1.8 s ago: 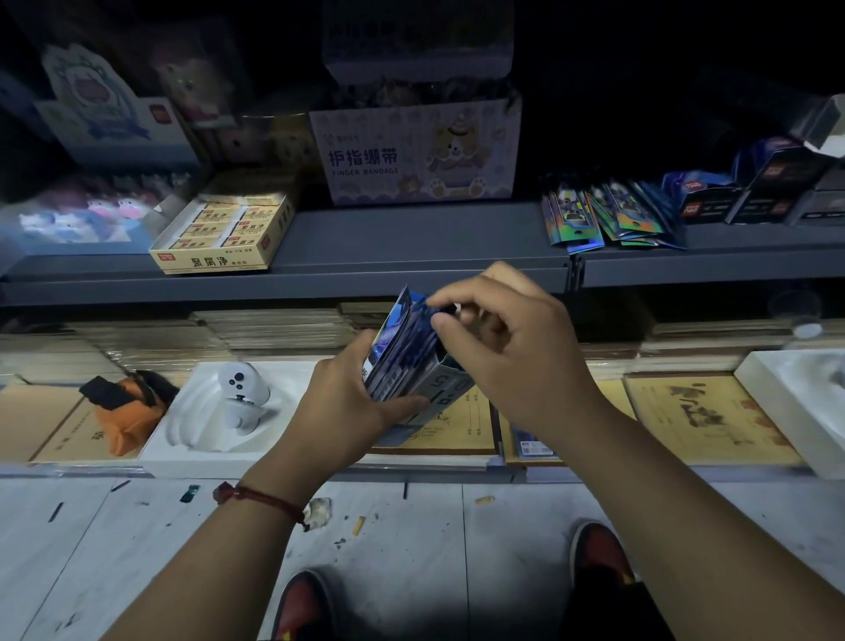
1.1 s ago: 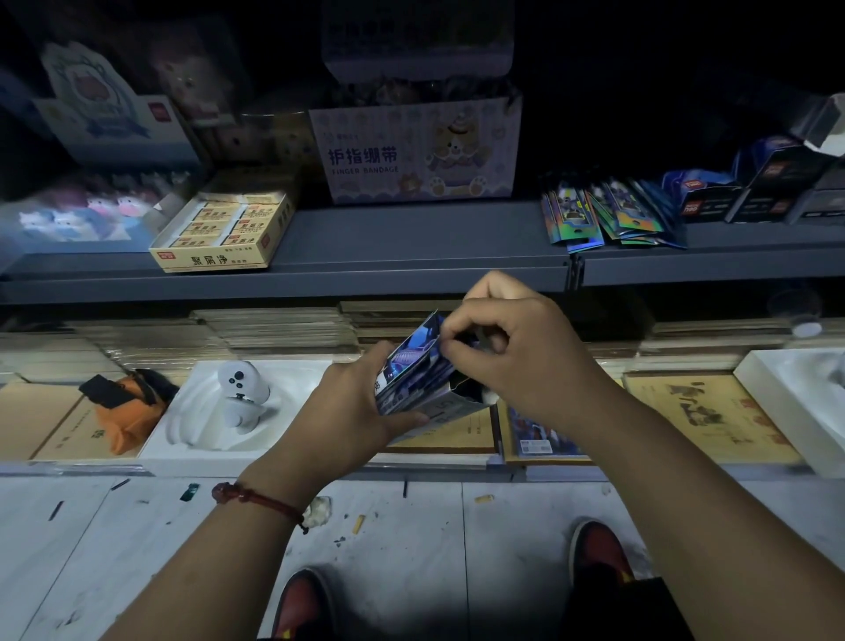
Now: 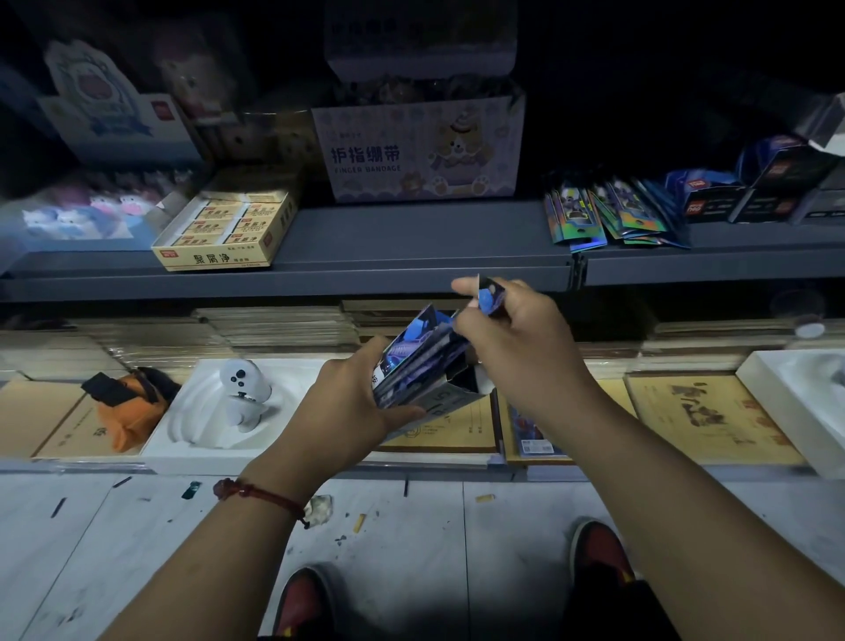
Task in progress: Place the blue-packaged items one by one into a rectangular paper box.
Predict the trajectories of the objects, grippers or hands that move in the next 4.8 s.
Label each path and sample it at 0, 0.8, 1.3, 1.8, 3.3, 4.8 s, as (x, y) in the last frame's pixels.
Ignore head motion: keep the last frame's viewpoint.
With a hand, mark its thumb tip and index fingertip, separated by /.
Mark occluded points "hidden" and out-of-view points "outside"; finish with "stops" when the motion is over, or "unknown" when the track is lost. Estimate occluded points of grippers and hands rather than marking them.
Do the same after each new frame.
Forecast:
rectangular paper box: (445, 393) (431, 375) (417, 372) (423, 368) (429, 374) (451, 405)
bundle of blue refill packets: (412, 359) (395, 346) (384, 333) (382, 333) (393, 336) (420, 368)
blue pen refill packet: (453, 332) (541, 327) (507, 296) (536, 286) hidden hidden
left hand: (428, 409)/(407, 358) (415, 396)/(394, 342) (412, 387)/(387, 340) (418, 387)/(389, 336) (424, 388)/(393, 333) (434, 418)/(421, 359)
right hand: (465, 311)/(449, 286) (558, 277)/(553, 271) (553, 255)/(563, 263) (602, 223)/(607, 236) (454, 337)/(450, 339) (455, 355)/(448, 345)

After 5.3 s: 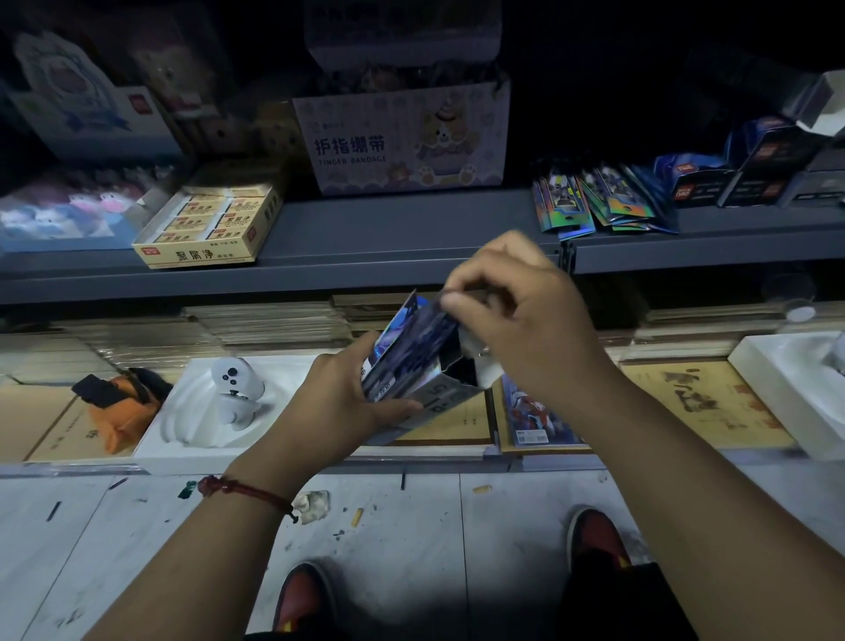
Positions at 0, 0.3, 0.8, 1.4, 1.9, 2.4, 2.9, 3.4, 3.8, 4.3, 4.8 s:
rectangular paper box: (440, 387) (438, 378) (434, 374) (417, 364) (423, 363) (424, 368) (441, 369) (433, 373) (437, 394) (439, 379) (432, 378)
bundle of blue refill packets: (400, 352) (395, 346) (394, 345) (380, 328) (385, 331) (393, 332) (405, 341) (393, 340) (402, 358) (396, 349) (393, 341)
blue pen refill packet: (429, 330) (443, 293) (457, 295) (518, 275) hidden hidden hidden hidden hidden hidden hidden
left hand: (424, 405)/(407, 346) (419, 400)/(400, 339) (415, 396)/(395, 337) (412, 381)/(385, 332) (415, 383)/(387, 330) (419, 386)/(395, 328) (428, 394)/(404, 331) (418, 393)/(398, 336) (422, 407)/(408, 350) (418, 398)/(402, 341) (419, 396)/(398, 334)
right hand: (449, 298)/(451, 305) (477, 253)/(489, 242) (478, 260)/(470, 271) (530, 263)/(529, 277) (475, 303)/(474, 310) (438, 333)/(451, 333) (459, 367)/(483, 330) (456, 283)/(477, 275) (438, 333)/(433, 327) (482, 260)/(481, 260) (459, 286)/(505, 216)

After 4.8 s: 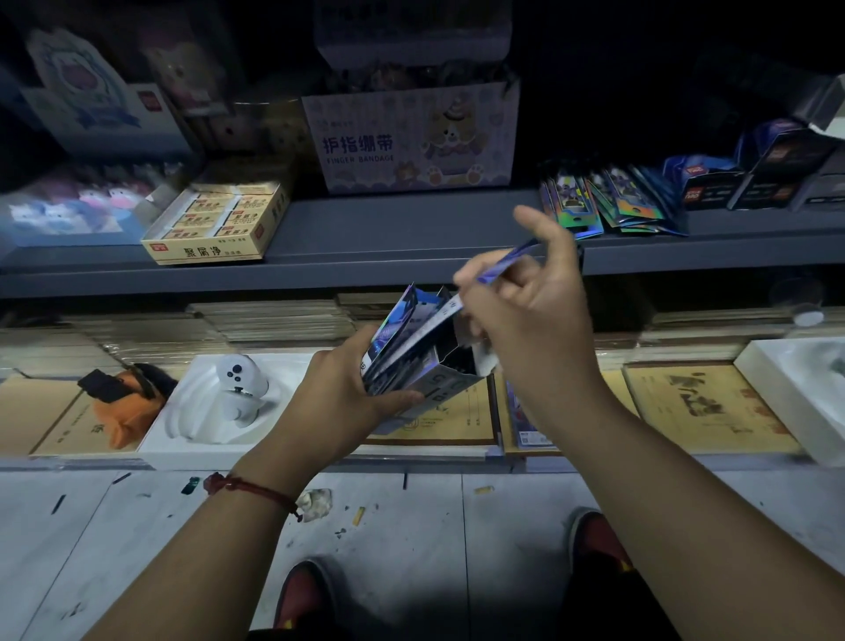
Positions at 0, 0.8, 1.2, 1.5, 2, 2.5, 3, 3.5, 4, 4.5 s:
rectangular paper box: (438, 378) (425, 365) (419, 360) (426, 365) (429, 369) stops
bundle of blue refill packets: (400, 340) (387, 332) (381, 329) (394, 333) (397, 334) (396, 336) (404, 338) (399, 333) (385, 330) (394, 335)
blue pen refill packet: (450, 309) (542, 258) (559, 261) (507, 288) (475, 321) hidden hidden hidden hidden hidden
left hand: (425, 396)/(405, 333) (413, 381)/(389, 328) (409, 376)/(382, 330) (420, 381)/(394, 330) (418, 381)/(394, 327) (419, 380)/(395, 326) (426, 385)/(403, 330) (428, 384)/(402, 329) (421, 387)/(397, 333) (423, 389)/(402, 335)
right hand: (467, 286)/(514, 217) (579, 247)/(583, 258) (591, 247)/(584, 259) (532, 271)/(526, 285) (462, 331)/(474, 343) (449, 339)/(447, 352) (455, 346)/(455, 350) (458, 346)/(466, 339) (457, 338)/(442, 341) (458, 295)/(443, 298)

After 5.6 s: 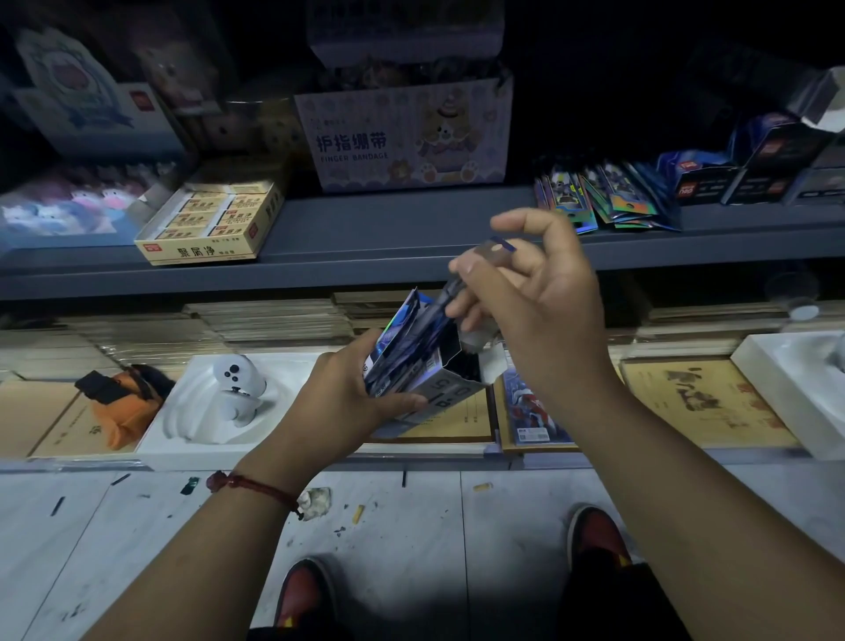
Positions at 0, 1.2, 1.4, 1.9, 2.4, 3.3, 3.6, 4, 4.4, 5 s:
rectangular paper box: (441, 383) (417, 363) (418, 356) (424, 368) (419, 367) (440, 392) (442, 393) (440, 389) stops
bundle of blue refill packets: (403, 348) (373, 332) (367, 328) (384, 333) (381, 333) (404, 354) (407, 355) (398, 358) stops
blue pen refill packet: (449, 296) (558, 264) (531, 267) (474, 311) hidden hidden hidden hidden hidden hidden
left hand: (428, 400)/(410, 340) (409, 377)/(385, 333) (410, 374)/(389, 330) (420, 384)/(396, 332) (414, 380)/(390, 329) (426, 405)/(412, 346) (425, 409)/(413, 348) (421, 410)/(410, 352) (422, 406)/(412, 347) (424, 405)/(409, 344)
right hand: (469, 258)/(498, 232) (587, 246)/(571, 218) (556, 242)/(538, 228) (453, 316)/(462, 283) (448, 304)/(434, 304) (433, 319)/(443, 320) (435, 305)/(444, 313) (488, 245)/(500, 250) (461, 263)/(482, 258) (451, 266)/(480, 274)

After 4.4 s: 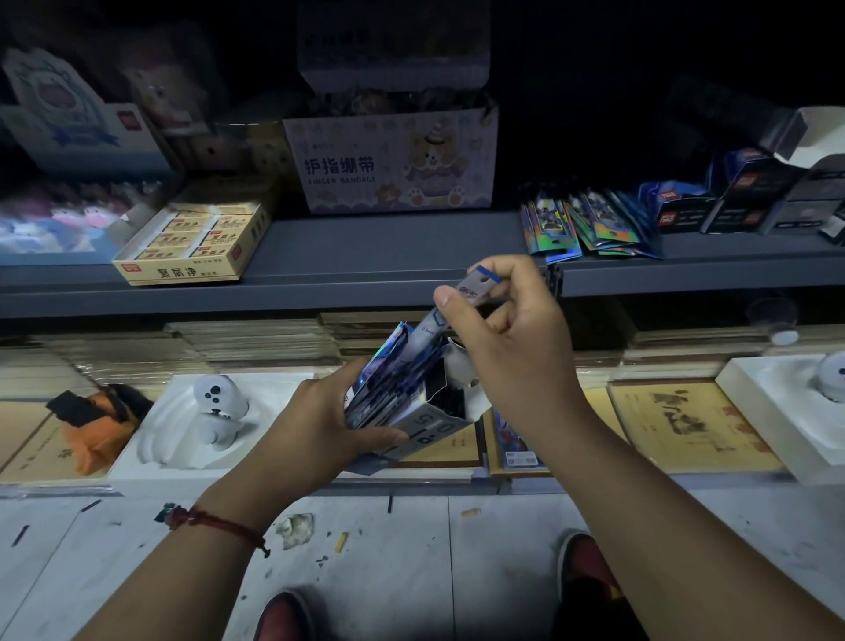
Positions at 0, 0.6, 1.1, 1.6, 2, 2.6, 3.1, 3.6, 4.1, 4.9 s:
rectangular paper box: (426, 418) (426, 412) (423, 415) (400, 389) (391, 378) (407, 386) (403, 388) (405, 389) (407, 393) (428, 421)
bundle of blue refill packets: (384, 379) (383, 378) (384, 377) (357, 355) (339, 349) (356, 354) (360, 354) (365, 355) (373, 359) (394, 377)
blue pen refill packet: (436, 324) (433, 324) (439, 327) (533, 295) (528, 304) (457, 331) (431, 339) hidden hidden hidden
left hand: (405, 433)/(396, 372) (407, 432)/(394, 369) (405, 433)/(393, 375) (390, 405)/(367, 366) (385, 396)/(366, 358) (398, 409)/(376, 359) (399, 407)/(377, 355) (399, 408)/(376, 359) (401, 410)/(380, 360) (417, 435)/(405, 372)
right hand: (445, 290)/(466, 284) (434, 293)/(464, 300) (460, 301)/(469, 333) (564, 274)/(557, 270) (565, 285)/(559, 254) (449, 317)/(446, 288) (416, 339)/(442, 325) (425, 327)/(428, 335) (431, 358)/(424, 366) (421, 328)/(419, 336)

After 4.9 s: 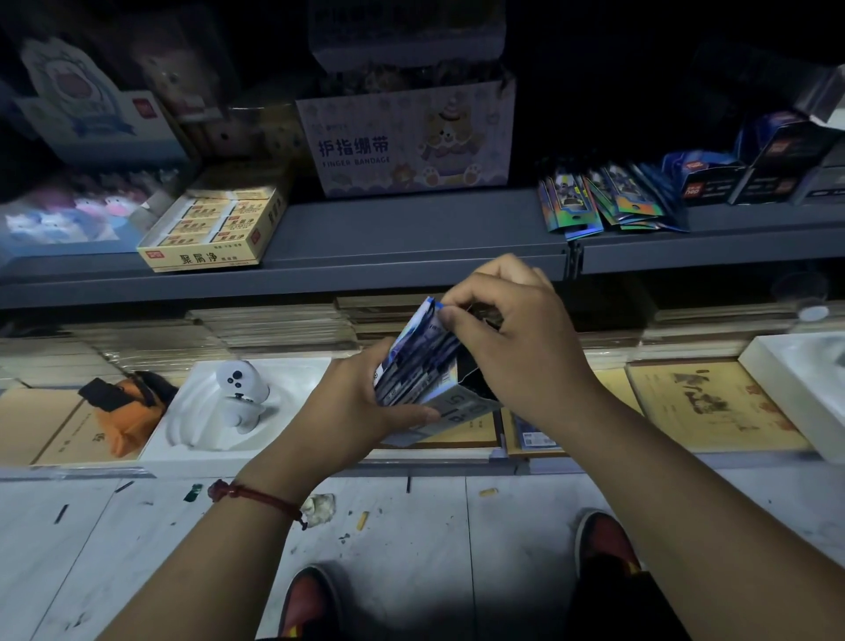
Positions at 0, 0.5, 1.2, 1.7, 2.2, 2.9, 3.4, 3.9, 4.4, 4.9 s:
rectangular paper box: (449, 399) (449, 399) (455, 408) (442, 402) (445, 394) (418, 391) (405, 387) (408, 389) (402, 377) (403, 370)
bundle of blue refill packets: (415, 357) (408, 369) (413, 375) (400, 365) (404, 365) (374, 348) (375, 352) (368, 356) (363, 350) (360, 347)
blue pen refill packet: hidden (428, 327) (436, 324) (472, 270) (506, 251) (460, 297) (469, 310) (460, 332) (476, 318) (512, 307)
blue pen refill packet: hidden hidden hidden hidden hidden (451, 291) (457, 305) (446, 328) (458, 308) (462, 316)
left hand: (438, 413)/(425, 352) (440, 417)/(427, 357) (444, 423)/(432, 363) (423, 418)/(412, 369) (426, 413)/(416, 365) (410, 388)/(388, 350) (413, 391)/(387, 358) (420, 400)/(390, 360) (409, 388)/(383, 354) (408, 382)/(378, 346)
right hand: (441, 307)/(440, 315) (469, 277)/(468, 291) (459, 289)/(459, 307) (521, 231)/(512, 242) (574, 217)/(546, 249) (518, 245)/(501, 261) (520, 246)/(506, 242) (504, 258)/(491, 253) (521, 264)/(514, 261) (566, 241)/(566, 236)

